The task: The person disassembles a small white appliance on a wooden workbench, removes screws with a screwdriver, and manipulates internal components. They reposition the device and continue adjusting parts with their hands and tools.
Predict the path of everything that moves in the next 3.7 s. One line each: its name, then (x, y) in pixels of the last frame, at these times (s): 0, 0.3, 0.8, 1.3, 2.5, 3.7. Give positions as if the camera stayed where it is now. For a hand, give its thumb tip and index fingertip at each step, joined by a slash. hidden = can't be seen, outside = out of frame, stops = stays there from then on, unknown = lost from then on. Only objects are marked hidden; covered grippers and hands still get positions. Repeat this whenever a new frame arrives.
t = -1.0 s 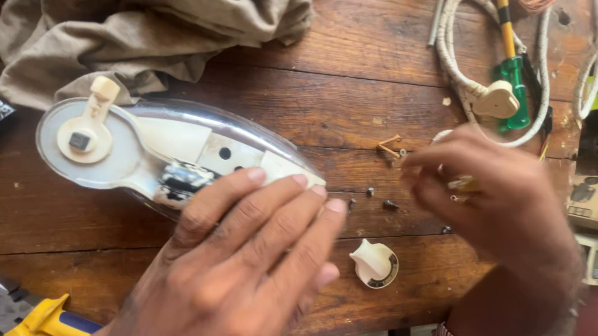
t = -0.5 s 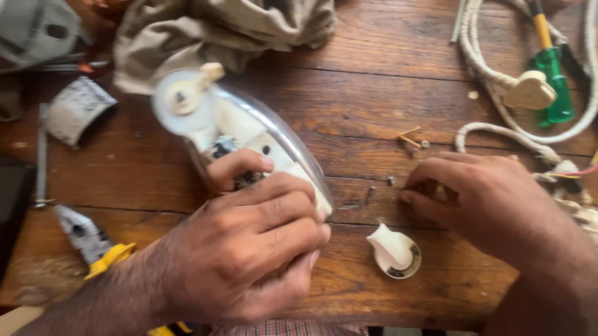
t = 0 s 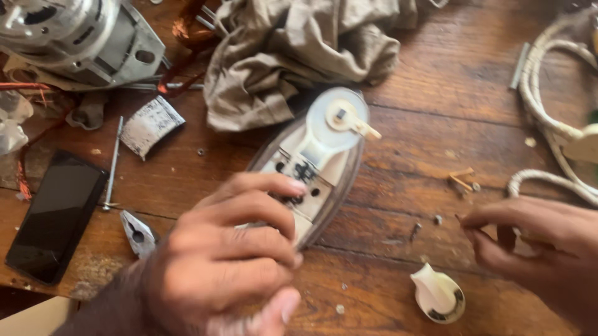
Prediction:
white clothes iron: (301, 177) (297, 162) (298, 174) (302, 174) (295, 178) (295, 178)
black smartphone: (56, 217) (56, 217) (56, 217) (56, 217) (70, 196) hidden
small dark screw: (459, 218) hidden hidden hidden (416, 132) (425, 154)
small yellow-handled screwdriver: (533, 243) hidden hidden hidden (482, 159) (494, 186)
left hand: (286, 286)/(271, 275) (293, 240)/(290, 227) (293, 236)/(301, 223) (291, 235)/(295, 220) (104, 216)/(28, 164) outside/(312, 315)
right hand: (470, 238)/(470, 221) (474, 237)/(477, 225) (395, 258)/(374, 210) (377, 264)/(368, 226) (435, 137)/(437, 141) (444, 154)/(444, 146)

